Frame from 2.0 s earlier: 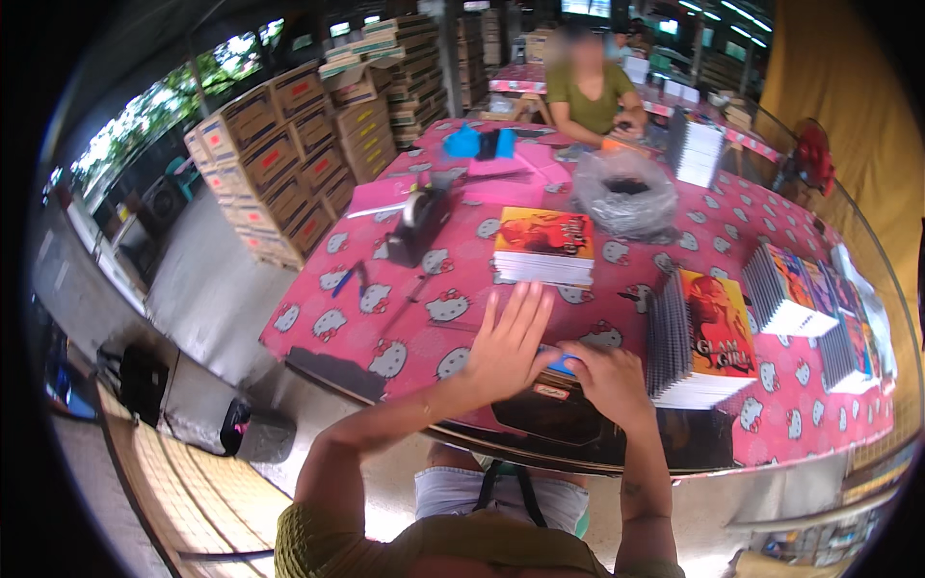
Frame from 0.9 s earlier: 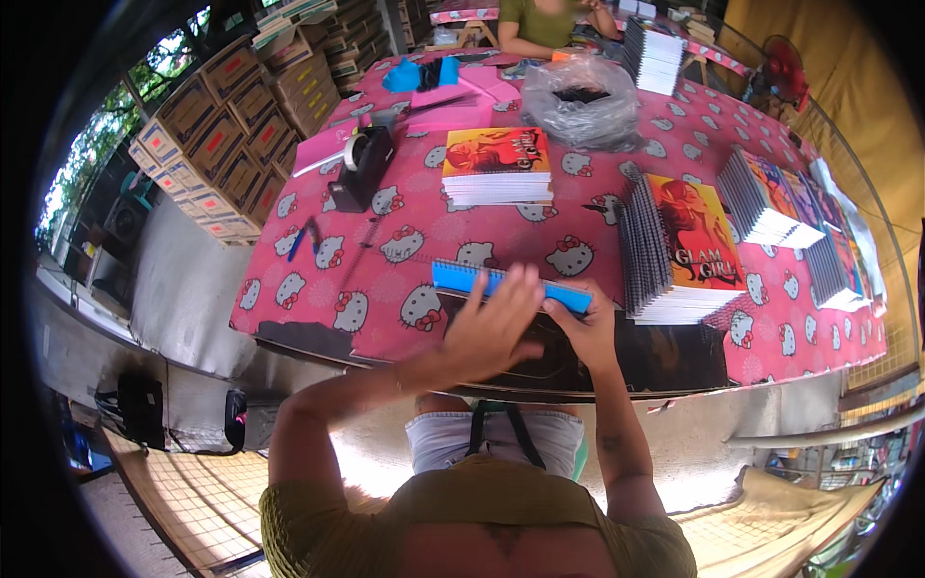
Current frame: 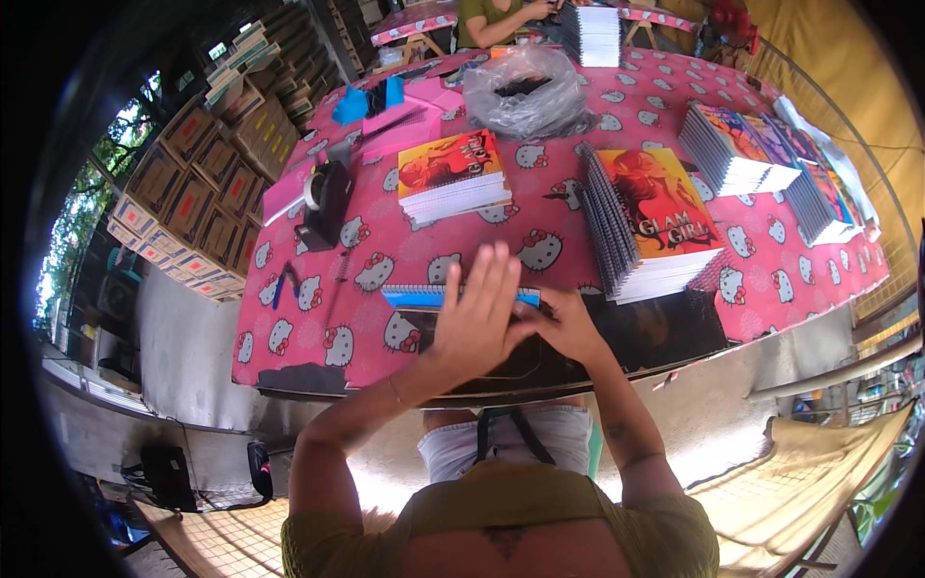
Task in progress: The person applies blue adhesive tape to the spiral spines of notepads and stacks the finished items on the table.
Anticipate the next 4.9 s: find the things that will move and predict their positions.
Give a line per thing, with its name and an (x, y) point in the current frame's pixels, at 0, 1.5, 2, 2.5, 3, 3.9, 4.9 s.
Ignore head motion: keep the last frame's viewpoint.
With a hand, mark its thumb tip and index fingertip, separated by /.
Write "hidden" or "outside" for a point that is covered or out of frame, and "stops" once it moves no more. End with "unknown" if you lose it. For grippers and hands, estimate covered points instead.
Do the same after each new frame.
orange notebook with blue back: (461, 299) (678, 172) (666, 201) (658, 198) stops
orange notebook with blue back: (449, 162) (449, 162) (449, 162) (475, 172) (494, 272) (477, 302) (492, 299)
black spiral coil: (337, 286) (337, 286) (337, 286) (337, 286) (337, 286) (362, 272) (390, 311)
left hand: (531, 338)/(516, 277) (670, 146)/(670, 106) (500, 162)/(500, 143) (448, 171)/(455, 145) (468, 271)/(485, 241) (374, 264)/(368, 243) (422, 311)/(418, 295)
right hand: (518, 309)/(515, 293) (713, 182)/(709, 148) (617, 246)/(637, 208) (573, 260)/(607, 202) (528, 303)/(532, 271) (480, 318)/(478, 279) (441, 306)/(437, 290)

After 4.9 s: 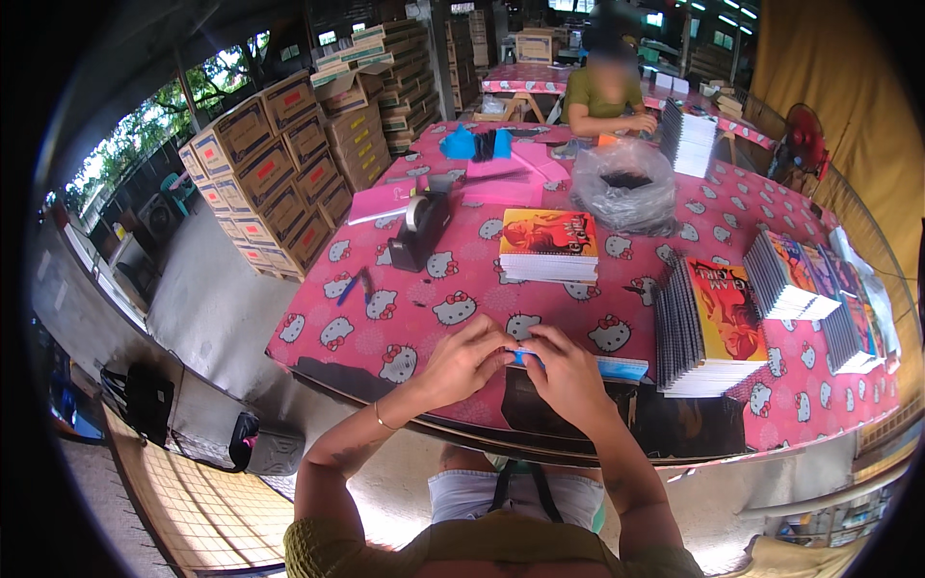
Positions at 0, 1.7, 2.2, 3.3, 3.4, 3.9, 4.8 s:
orange notebook with blue back: (575, 364) (567, 361) (569, 363) (541, 357) (543, 358) (547, 359) (733, 301)
black spiral coil: (484, 348) (505, 337) (529, 339) (543, 347) (546, 348) (556, 352) hidden
left hand: (508, 357)/(510, 342) (554, 400)/(552, 348) (564, 399)/(567, 342) (580, 419)/(591, 365) (580, 420)/(592, 367) (592, 373)/(592, 359) (693, 321)/(714, 320)
right hand: (528, 358)/(528, 343) (586, 372)/(595, 333) (595, 375)/(601, 360) (582, 375)/(583, 363) (582, 375)/(583, 361) (613, 366)/(604, 360) (750, 367)/(764, 344)

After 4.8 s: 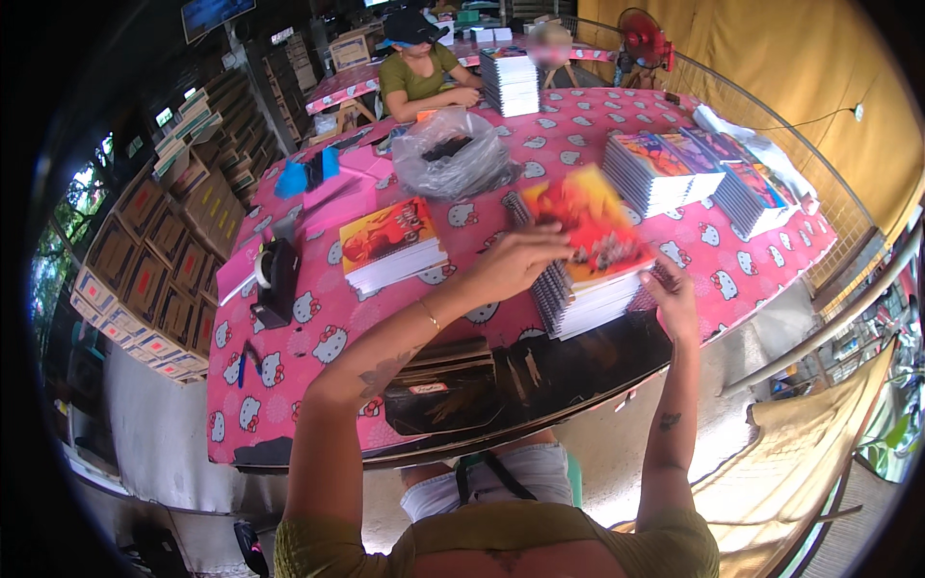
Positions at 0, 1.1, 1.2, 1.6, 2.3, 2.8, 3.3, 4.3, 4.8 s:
orange notebook with blue back: (386, 233) (386, 233) (386, 233) (386, 233) (383, 237) (461, 328) (431, 363) (437, 356) (435, 356)
bunch of black spiral coils: (330, 197) (345, 198) (332, 191) (311, 284) (297, 348) stops
left hand: (549, 261)/(571, 252) (333, 214)/(330, 205) (329, 205)/(326, 201) (310, 305)/(302, 293) (365, 252)/(363, 240) (410, 330)/(416, 306) (371, 372)/(358, 345) (371, 378)/(366, 365) (382, 374)/(377, 352)
right hand: (641, 277)/(647, 248) (691, 340)/(696, 336) (689, 337)/(691, 333) (686, 333)/(688, 324) (480, 351)/(484, 307) (494, 354)/(496, 332) (474, 367)/(483, 327) (389, 364)/(389, 356) (400, 365)/(392, 349)

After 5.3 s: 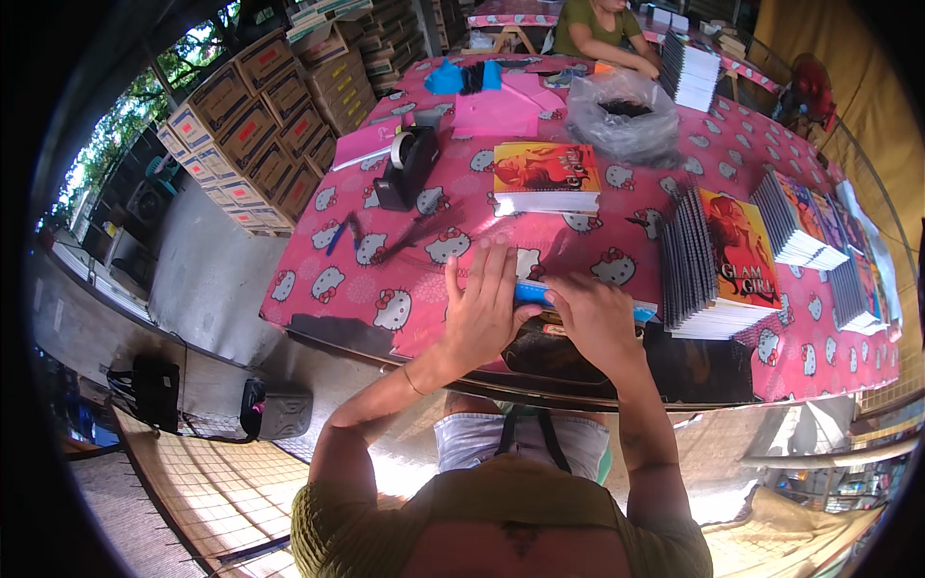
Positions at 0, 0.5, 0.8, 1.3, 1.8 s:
black spiral coil: (470, 280) (474, 280) (482, 275) (491, 277) (510, 280)
left hand: (535, 305)/(517, 257) (535, 293)/(521, 252) (546, 294)/(515, 238) (550, 290)/(534, 224) (569, 319)/(564, 257)
right hand: (551, 297)/(549, 283) (554, 298)/(554, 286) (557, 302)/(556, 281) (584, 305)/(578, 288) (609, 325)/(615, 296)

